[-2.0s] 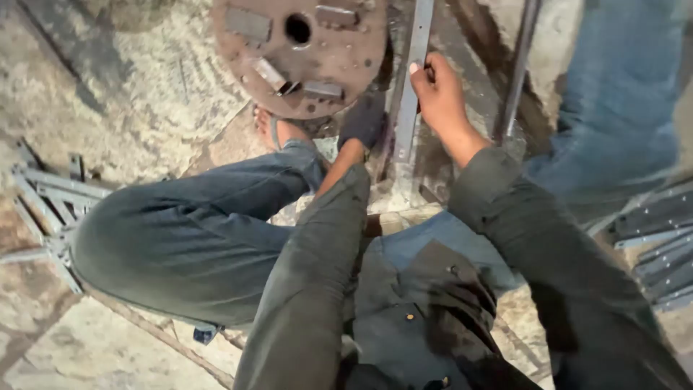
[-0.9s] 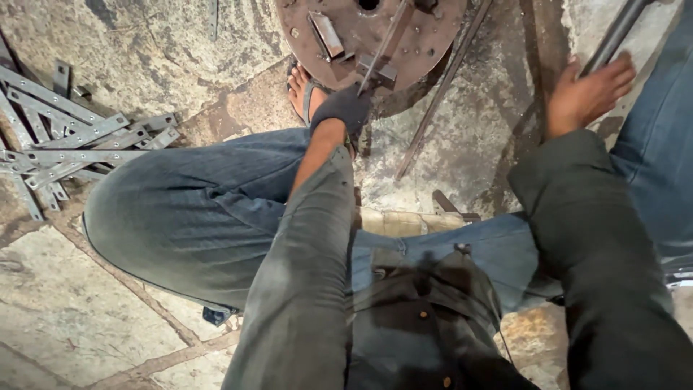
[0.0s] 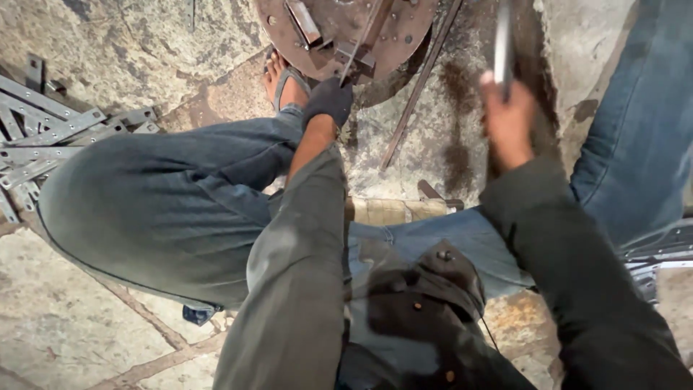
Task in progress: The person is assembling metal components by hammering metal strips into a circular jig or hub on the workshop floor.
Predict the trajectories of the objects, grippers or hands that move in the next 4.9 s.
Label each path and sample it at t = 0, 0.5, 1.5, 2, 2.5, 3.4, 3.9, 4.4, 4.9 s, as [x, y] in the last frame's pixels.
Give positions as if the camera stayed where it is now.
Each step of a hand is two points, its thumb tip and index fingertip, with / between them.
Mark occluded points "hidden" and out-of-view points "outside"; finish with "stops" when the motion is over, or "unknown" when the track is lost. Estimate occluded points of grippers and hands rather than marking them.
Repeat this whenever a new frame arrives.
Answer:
grey perforated metal strip: [366, 30] [363, 34] [365, 20] outside [373, 12] [560, 83] [586, 108] [569, 97] [559, 95]
blue-headed hammer with metal handle: [504, 38] [417, 35] [514, 54] [393, 75] [595, 35] [649, 94] stops
long rusty metal bar: [422, 76] [422, 76] [422, 76] [422, 76] [422, 76] [422, 76] [437, 72] [501, 89] [527, 101]
left hand: [350, 84]/[341, 86] [346, 85]/[341, 87] [346, 86]/[340, 88] [356, 77]/[350, 96] [371, 67]/[376, 88] [485, 108]/[469, 125] [423, 115]/[412, 106] [513, 91]/[517, 62] [539, 98]/[546, 59]
right hand: [485, 80]/[489, 96] [430, 87]/[451, 81] [476, 91]/[473, 98] [411, 118]/[437, 119] [556, 71]/[578, 73] [576, 74]/[555, 83] [592, 112]/[575, 124] [576, 95]/[559, 117] [571, 85]/[556, 107]

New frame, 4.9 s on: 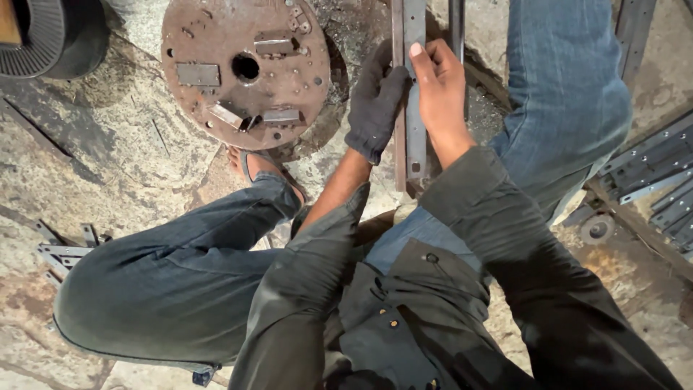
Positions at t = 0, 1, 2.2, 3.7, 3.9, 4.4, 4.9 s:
grey perforated metal strip: [415, 60] [414, 59] [411, 45] [408, 62] [409, 62] [407, 61] [377, 72]
long rusty metal bar: [400, 78] [399, 76] [392, 68] [396, 78] [395, 78] [390, 78] [336, 88]
left hand: [400, 72]/[391, 40] [396, 70]/[387, 40] [392, 60]/[379, 27] [391, 69]/[377, 39] [391, 69]/[379, 37] [391, 69]/[378, 36] [358, 130]/[351, 123]
right hand: [416, 48]/[422, 69] [416, 45]/[421, 67] [413, 45]/[407, 36] [409, 51]/[406, 40] [410, 50]/[408, 38] [407, 52]/[405, 40] [377, 73]/[382, 63]

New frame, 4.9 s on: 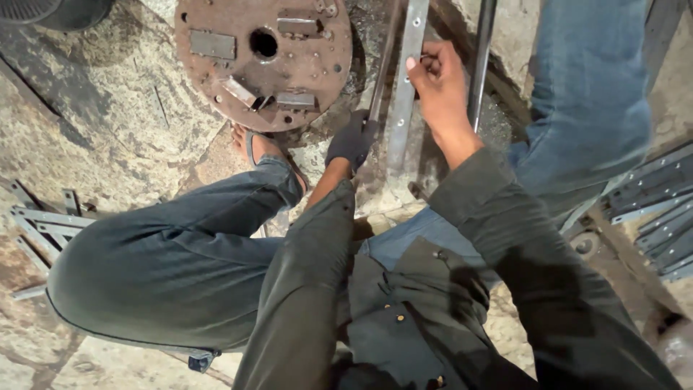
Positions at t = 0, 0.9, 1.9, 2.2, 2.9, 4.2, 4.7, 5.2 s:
grey perforated metal strip: [409, 63] [300, 76] [299, 69] [300, 69] [299, 71] [302, 54] [298, 50] [297, 55]
blue-headed hammer with metal handle: [484, 38] [484, 38] [354, 32] [331, 49] [304, 57] [322, 42] [315, 42] [310, 48]
long rusty metal bar: [381, 78] [360, 76] stops
left hand: [374, 120]/[367, 112] [309, 125]/[305, 131] [303, 118]/[301, 123] [305, 119]/[304, 123] [302, 116]/[298, 119] [305, 88]/[302, 98] [299, 73]/[293, 80] [299, 73]/[291, 77]
right hand: [409, 63]/[416, 53] [337, 62]/[343, 43] [352, 77]/[381, 76] [349, 87]/[369, 83] [328, 93]/[350, 89] [344, 82]/[365, 82] [342, 85]/[363, 86] [338, 88]/[360, 84]

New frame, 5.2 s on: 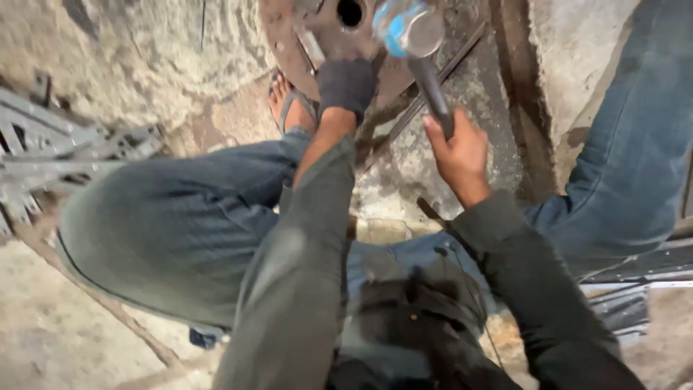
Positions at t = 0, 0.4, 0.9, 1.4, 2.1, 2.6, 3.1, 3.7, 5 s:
grey perforated metal strip: [378, 56] [374, 51] [372, 58] [377, 40] [389, 42] [540, 113] [568, 136] [531, 115] [515, 125]
blue-headed hammer with metal handle: [424, 71] [420, 64] [433, 88] [503, 58] [568, 104] stops
long rusty metal bar: [416, 103] [416, 103] [416, 103] [416, 103] [416, 103] [416, 103] [436, 94] [492, 111] [510, 134]
left hand: [372, 74]/[360, 74] [373, 73]/[358, 72] [368, 76]/[355, 84] [370, 88]/[354, 90] [394, 99]/[381, 78] [475, 127]/[454, 143] [419, 126]/[410, 120] [506, 106]/[505, 82] [510, 108]/[517, 87]
right hand: [426, 120]/[443, 123] [419, 106]/[437, 108] [426, 115]/[442, 105] [484, 92]/[501, 102] [493, 81]/[508, 66] [574, 85]/[554, 91] [558, 149]/[555, 153] [532, 115]/[525, 120] [530, 109]/[523, 112]

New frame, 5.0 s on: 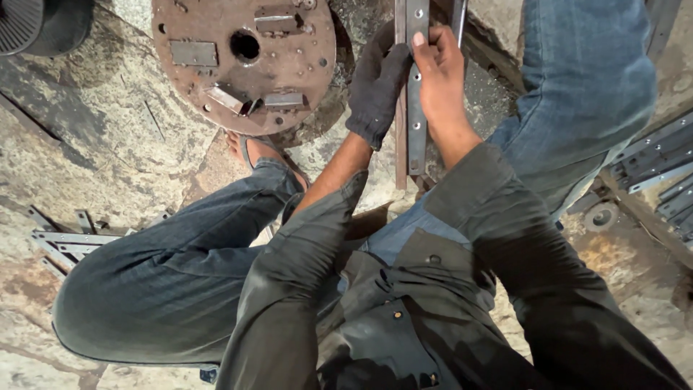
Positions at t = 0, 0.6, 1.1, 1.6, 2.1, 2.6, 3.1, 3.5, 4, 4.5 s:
grey perforated metal strip: [417, 60] [418, 57] [416, 56] [415, 62] [408, 55] [325, 65] [374, 51] [331, 34] outside outside
blue-headed hammer with metal handle: [459, 19] [459, 19] [459, 19] [459, 19] [459, 19] [459, 19] [459, 19] [429, 14] outside outside
long rusty metal bar: [401, 76] [400, 76] [399, 73] [399, 79] [377, 73] [348, 86] stops
left hand: [401, 48]/[400, 22] [399, 50]/[396, 21] [391, 47]/[393, 20] [393, 49]/[391, 25] [381, 76]/[370, 65] [284, 50]/[293, 46] [327, 100]/[320, 103] [338, 55]/[354, 67] outside/[365, 3] outside
right hand: [419, 37]/[418, 43] [419, 36]/[418, 47] [417, 37]/[417, 48] [417, 37]/[416, 48] [408, 41]/[410, 43] [368, 67]/[368, 54] [379, 55]/[373, 45] [437, 11]/outside [438, 46]/[461, 36] [437, 23]/[436, 44]

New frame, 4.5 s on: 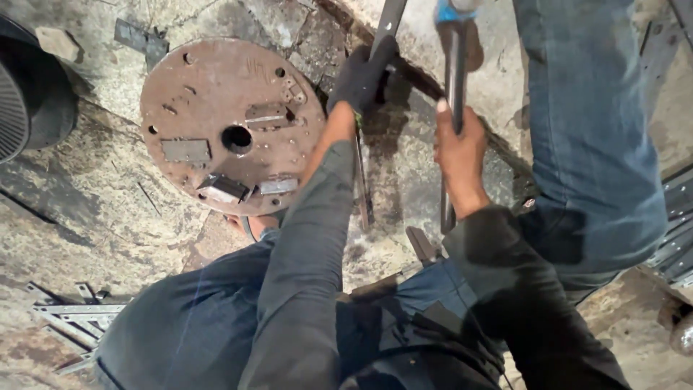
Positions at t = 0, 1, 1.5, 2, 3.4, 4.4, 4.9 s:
grey perforated metal strip: [390, 19] [394, 23] [393, 45] [396, 46] [398, 20] stops
blue-headed hammer with metal handle: [456, 70] [430, 42] [445, 46] [442, 45] [451, 53] [431, 48] [433, 44]
left hand: [392, 41]/[391, 65] [385, 77]/[389, 96] [381, 112]/[386, 135] [382, 119]/[385, 142] [400, 33]/[389, 54] [398, 30]/[402, 49] [394, 38]/[403, 62]
right hand: [441, 106]/[439, 121] [425, 80]/[427, 81] [435, 80]/[440, 85] [437, 69]/[431, 89] [449, 90]/[436, 110] [435, 69]/[426, 100] [439, 80]/[430, 105]

